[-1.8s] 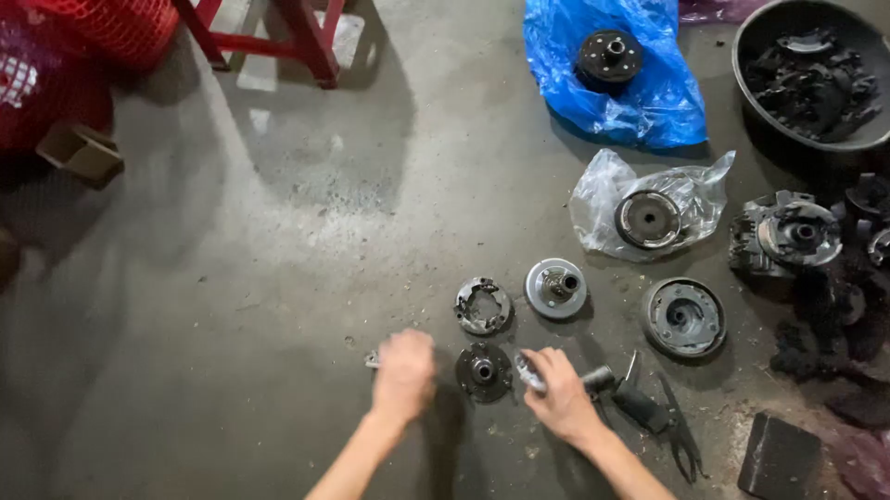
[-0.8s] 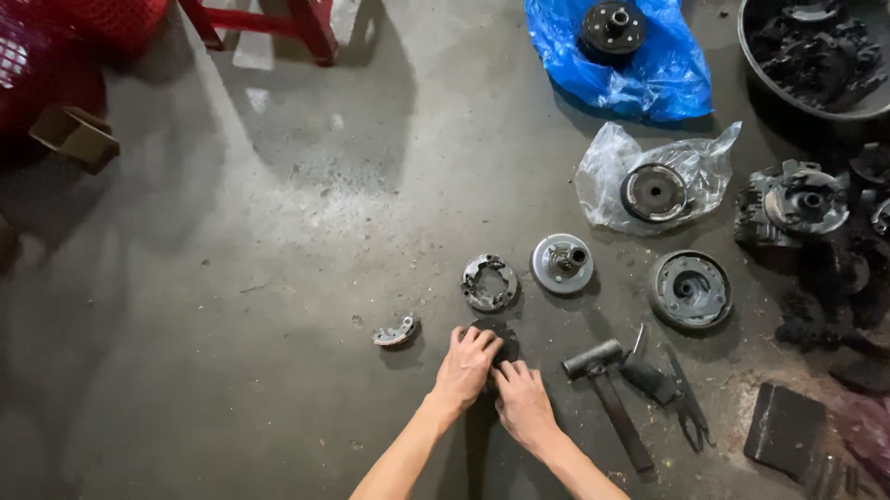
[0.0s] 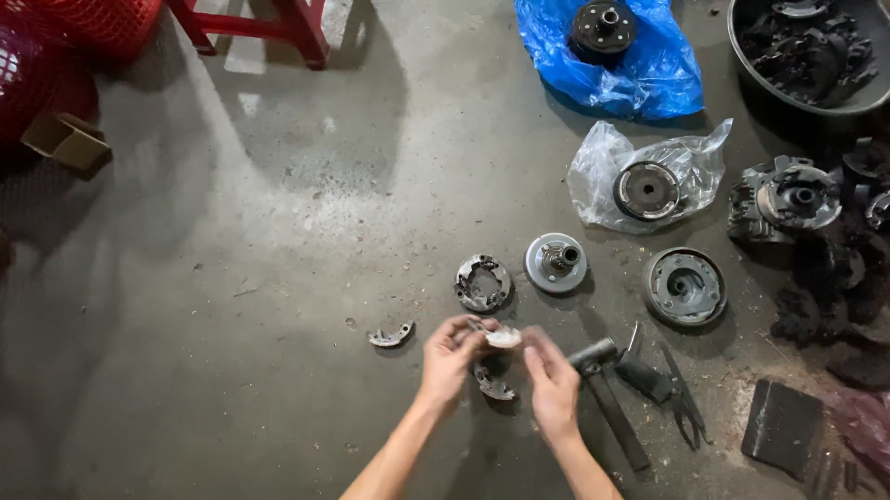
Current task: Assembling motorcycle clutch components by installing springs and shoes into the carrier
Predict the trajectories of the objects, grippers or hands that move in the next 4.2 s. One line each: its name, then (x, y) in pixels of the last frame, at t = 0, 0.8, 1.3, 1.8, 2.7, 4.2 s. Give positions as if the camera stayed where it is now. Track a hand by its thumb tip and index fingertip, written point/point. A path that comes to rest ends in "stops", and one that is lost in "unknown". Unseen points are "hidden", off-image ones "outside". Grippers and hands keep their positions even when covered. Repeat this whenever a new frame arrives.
dark clutch carrier plate with hub: (492, 358) (484, 347) (480, 346) (480, 354) (464, 357) (464, 357)
curved silver clutch shoe: (498, 335) (507, 356) (504, 381) (480, 389) (508, 369) (502, 382)
curved silver clutch shoe: (391, 336) (391, 336) (391, 336) (391, 336) (418, 347) (424, 342)
left hand: (480, 337)/(477, 316) (488, 358)/(477, 345) (480, 358)/(474, 348) (469, 360)/(472, 336) (475, 367)/(480, 341) (475, 362)/(463, 354)
right hand: (525, 355)/(526, 329) (507, 367)/(504, 340) (508, 398)/(507, 368) (493, 406)/(484, 382) (502, 385)/(505, 350) (504, 296)/(516, 299)

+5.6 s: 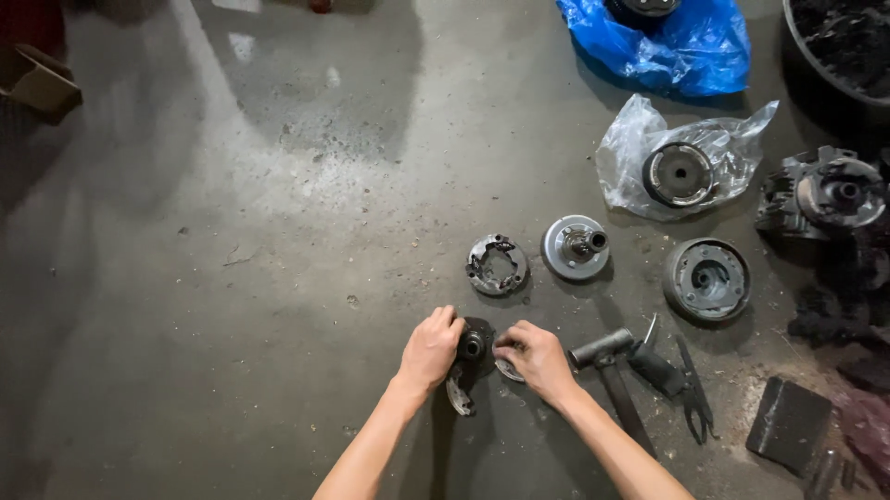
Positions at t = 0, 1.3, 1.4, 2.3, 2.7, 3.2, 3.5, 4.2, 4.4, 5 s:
ring of assembled clutch shoes: (496, 265) (496, 265) (496, 265) (496, 265) (496, 265) (487, 266) (497, 207) (506, 213) stops
metal pliers: (695, 406) (695, 406) (695, 406) (695, 406) (695, 406) (695, 406) (695, 406) (695, 406) (712, 423) (770, 407)
left hand: (457, 326)/(456, 328) (458, 327)/(455, 321) (458, 326)/(457, 321) (396, 282)/(394, 275) (460, 282)/(459, 274) (436, 275)/(439, 268) (447, 284)/(452, 275) (489, 296)/(495, 287) (498, 301)/(496, 292) (470, 302)/(473, 294)
right hand: (494, 355)/(500, 349) (461, 381)/(457, 377) (461, 380)/(458, 376) (484, 372)/(483, 364) (529, 287)/(534, 283) (485, 294)/(481, 229) (488, 237)/(505, 178) (681, 438)/(678, 425) (706, 420)/(708, 409) (755, 399)/(788, 402)

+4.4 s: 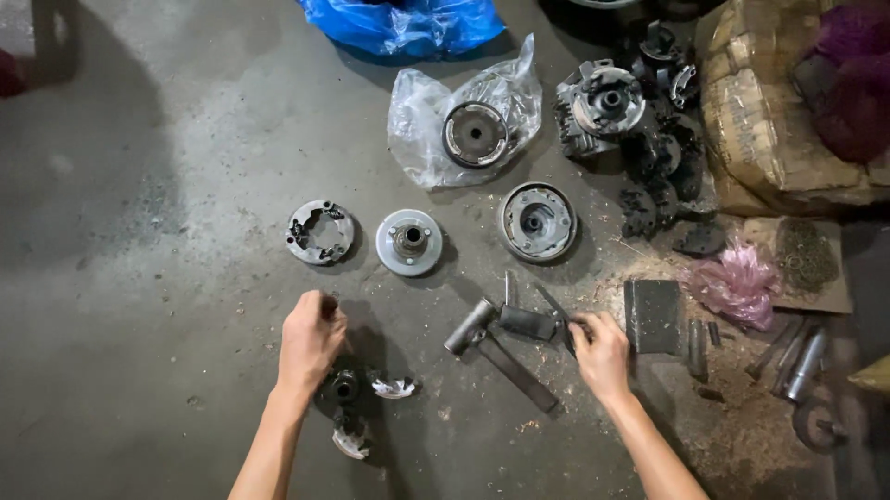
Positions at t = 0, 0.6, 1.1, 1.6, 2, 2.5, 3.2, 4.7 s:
metal pliers: (572, 333) (611, 296) (330, 345) (317, 357) (319, 360) (336, 339) (363, 337) (350, 368)
left hand: (340, 318)/(332, 311) (310, 333)/(310, 324) (305, 342)/(302, 337) (299, 360)/(291, 356) (303, 364)/(293, 360) (329, 349)/(334, 350) (305, 348)/(317, 341) (326, 367)/(322, 352)
right hand: (573, 329)/(572, 319) (604, 292)/(626, 283) (355, 344)/(353, 364) (338, 365)/(361, 372) (343, 360)/(366, 375) (338, 353)/(345, 360) (376, 328)/(370, 343) (353, 348)/(364, 364)

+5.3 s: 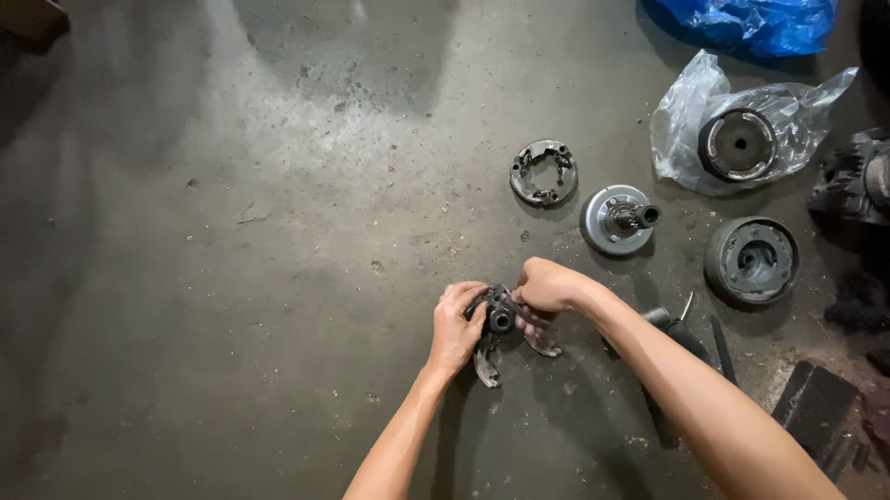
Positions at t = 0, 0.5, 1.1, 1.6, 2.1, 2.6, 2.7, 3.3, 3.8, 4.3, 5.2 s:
metal pliers: (521, 308) (519, 307) (515, 292) (527, 268) (558, 275) (541, 264) (531, 263) (516, 273) (519, 278) (516, 277) (538, 274)
left hand: (486, 305)/(490, 291) (485, 306)/(490, 291) (486, 309)/(481, 294) (481, 280)/(479, 271) (505, 236)/(503, 228) (510, 242)/(515, 230) (501, 250)/(500, 234) (505, 266)/(506, 261) (507, 267)/(509, 266) (508, 267)/(507, 269) (463, 335)/(462, 328)
right hand: (517, 297)/(520, 315) (517, 302)/(523, 316) (515, 290)/(527, 308) (535, 287)/(544, 297) (556, 296)/(559, 293) (547, 274)/(532, 293) (539, 277)/(523, 298) (525, 285)/(527, 320) (523, 287)/(524, 327) (526, 286)/(526, 321) (536, 292)/(537, 280)

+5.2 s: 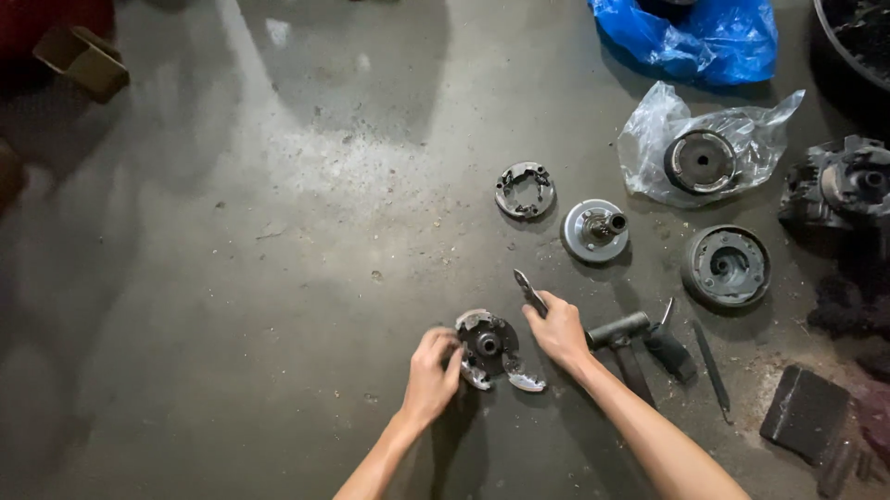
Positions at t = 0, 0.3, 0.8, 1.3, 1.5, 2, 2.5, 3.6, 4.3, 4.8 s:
metal pliers: (531, 294) (539, 300) (534, 300) (519, 348) (520, 346) (519, 334) (518, 343) (525, 347) stops
left hand: (462, 353)/(461, 346) (487, 312)/(487, 312) (494, 315)/(488, 315) (488, 328)/(493, 320) stops
right hand: (530, 311)/(531, 301) (536, 317)/(536, 315) (540, 304)/(537, 323) (524, 333)/(519, 347) (524, 330)/(520, 345) (516, 327)/(524, 343) (517, 324)/(525, 348) (526, 329)/(526, 348) stops

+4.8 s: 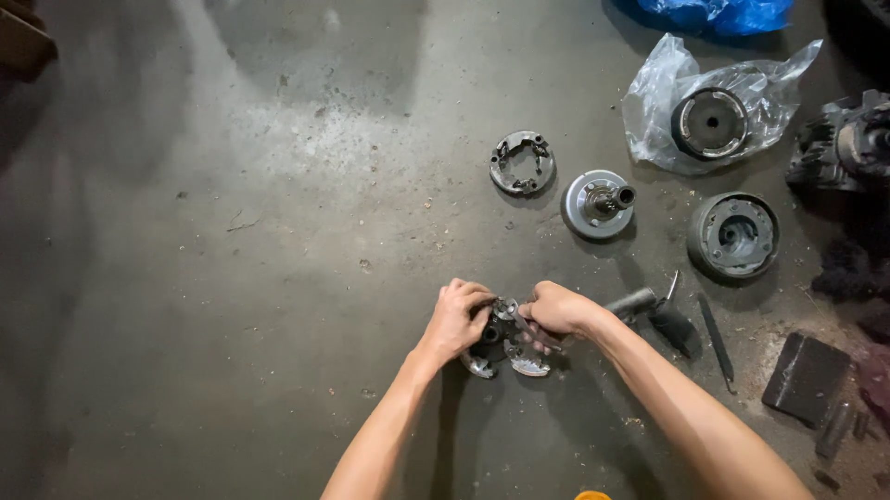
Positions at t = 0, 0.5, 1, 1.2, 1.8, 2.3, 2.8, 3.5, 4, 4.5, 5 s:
dark clutch carrier plate with hub: (491, 332) (491, 335) (490, 328) (491, 329) (484, 326) (484, 326) (484, 326) (484, 326) (484, 326) (478, 319) (485, 338)
curved silver clutch shoe: (477, 365) (477, 365) (477, 365) (477, 365) (477, 365) (477, 365) (477, 365) (477, 365) (477, 365) (494, 359) (511, 367)
curved silver clutch shoe: (528, 365) (528, 365) (528, 365) (528, 365) (528, 365) (528, 365) (528, 365) (528, 365) (528, 365) (509, 296) (483, 311)
curved silver clutch shoe: hidden hidden (482, 303) (484, 304) (473, 301) (473, 301) (473, 301) hidden hidden (452, 313) (465, 357)
metal pliers: (526, 324) (521, 318) (501, 284) (505, 287) (528, 298) (527, 242) (504, 270) (505, 276) (512, 281) (518, 276) (524, 272)
left hand: (491, 309)/(493, 304) (486, 316)/(494, 307) (486, 312)/(480, 299) (485, 310)/(474, 299) (497, 216)/(499, 213) (488, 230)/(490, 225) (489, 260)/(491, 258) (493, 266)/(496, 269) (487, 268)/(489, 267) (455, 332)/(453, 329) (465, 328)/(468, 324)
right hand: (522, 310)/(529, 326) (521, 311)/(536, 335) (507, 300)/(506, 310) (509, 304)/(511, 312) (534, 316)/(537, 325) (535, 249)/(517, 270) (507, 288)/(515, 322) (510, 295)/(518, 323) (514, 300)/(522, 312) (527, 314)/(529, 274) (514, 295)/(508, 292)

